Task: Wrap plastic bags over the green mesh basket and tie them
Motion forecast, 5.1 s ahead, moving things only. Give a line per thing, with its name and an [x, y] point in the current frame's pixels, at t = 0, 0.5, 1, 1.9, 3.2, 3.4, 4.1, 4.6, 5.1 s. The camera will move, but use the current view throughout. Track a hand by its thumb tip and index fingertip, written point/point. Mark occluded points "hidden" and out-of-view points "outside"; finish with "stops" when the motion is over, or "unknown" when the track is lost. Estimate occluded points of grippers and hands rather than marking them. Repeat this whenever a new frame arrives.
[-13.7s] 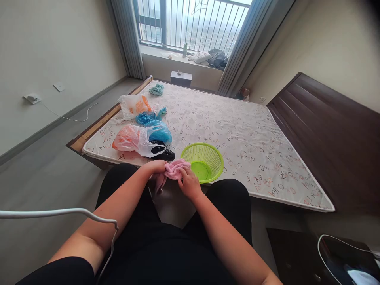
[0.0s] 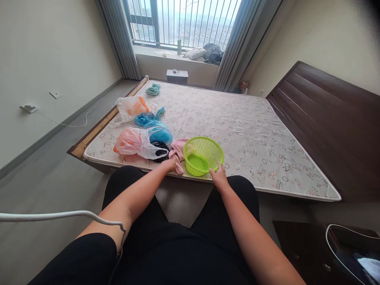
white plastic bag with orange print: [137, 143] [136, 143] [135, 143] [165, 178] [168, 196] [171, 189] [204, 145] [207, 145] [201, 149]
red plastic bag: hidden hidden hidden [168, 180] [169, 147] stops

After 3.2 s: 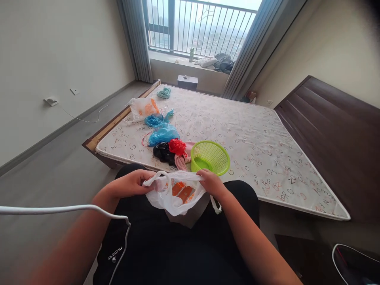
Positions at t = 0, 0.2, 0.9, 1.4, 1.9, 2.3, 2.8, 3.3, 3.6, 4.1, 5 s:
green mesh basket: [210, 158] [210, 158] [210, 158] [210, 158] [210, 158] [210, 158] [210, 158] [210, 158] [210, 158] [210, 158] [206, 165]
white plastic bag with orange print: [177, 192] [182, 184] [213, 148] [215, 148] [209, 151] [208, 148] [201, 150] [200, 155] [203, 161] [207, 162] [201, 166]
left hand: [156, 190]/[157, 191] [145, 173]/[144, 173] [185, 132]/[186, 130] [209, 167]/[213, 152] unknown
right hand: [201, 179]/[196, 176] [226, 169]/[219, 163] [249, 144]/[249, 142] [241, 155]/[243, 154] [233, 160]/[238, 157] [234, 157]/[237, 159] [209, 166]/[206, 165] [220, 173]/[218, 172] [225, 177]/[224, 178] [228, 168]/[227, 172] [219, 174]/[217, 165]

